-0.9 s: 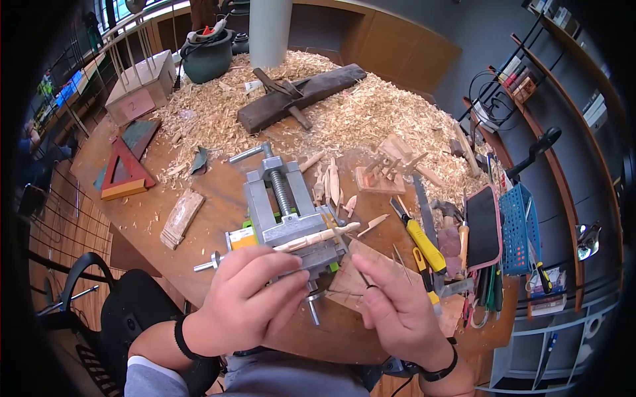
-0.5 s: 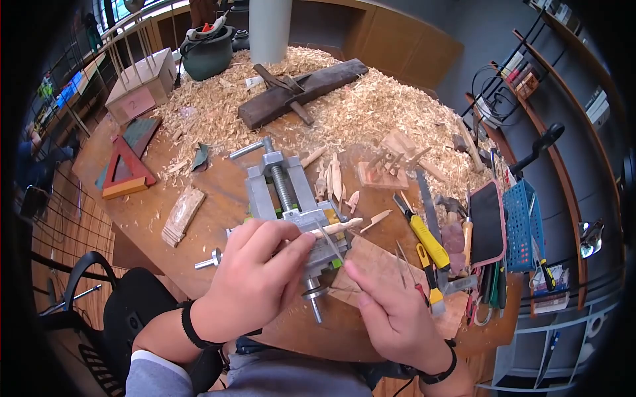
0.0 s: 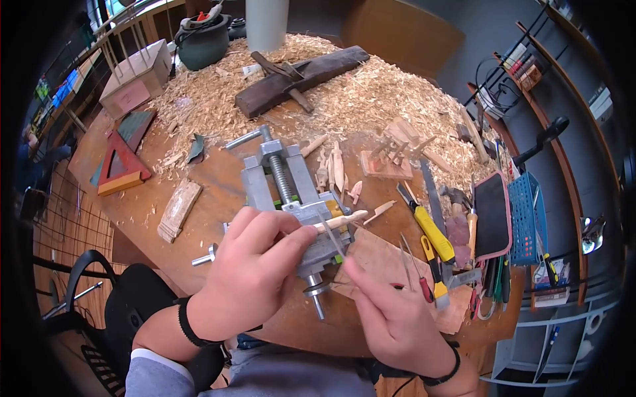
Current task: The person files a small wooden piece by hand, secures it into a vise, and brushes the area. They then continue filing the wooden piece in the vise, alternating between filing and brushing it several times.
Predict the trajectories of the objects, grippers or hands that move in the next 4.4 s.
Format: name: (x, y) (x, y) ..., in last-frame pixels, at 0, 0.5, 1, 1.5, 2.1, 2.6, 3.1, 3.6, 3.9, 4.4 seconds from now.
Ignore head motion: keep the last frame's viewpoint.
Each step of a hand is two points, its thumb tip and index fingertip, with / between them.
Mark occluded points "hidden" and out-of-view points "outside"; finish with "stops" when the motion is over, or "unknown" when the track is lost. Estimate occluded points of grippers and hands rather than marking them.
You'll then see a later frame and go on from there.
thin metal needle file: (334, 239) (358, 238) (333, 248) (327, 226) (334, 238) (347, 217) (330, 230) (359, 228) (344, 246) (333, 226)
left hand: (289, 254)/(311, 230) (295, 247)/(311, 231) (305, 241)/(310, 226) (310, 241)/(312, 230) (305, 240)/(311, 228) (307, 240)/(309, 228) (307, 240)/(311, 228) (310, 241)/(311, 229) stops
right hand: (359, 298)/(350, 257) (387, 287)/(374, 249) (341, 304)/(345, 267) (345, 285)/(342, 245) (356, 298)/(348, 260) (369, 282)/(359, 240) (363, 292)/(347, 256) (382, 288)/(370, 248) (367, 306)/(361, 269) (360, 276)/(354, 237)

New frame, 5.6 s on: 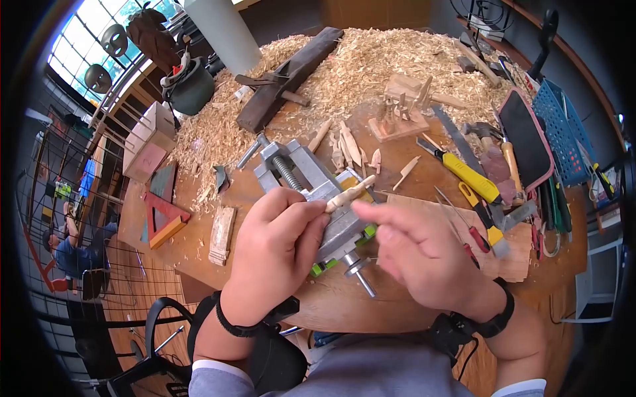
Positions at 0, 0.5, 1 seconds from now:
thin metal needle file: hidden (351, 224) (343, 214)
right hand: (384, 237)/(359, 211) (376, 278)/(364, 244) (374, 269)/(363, 232)

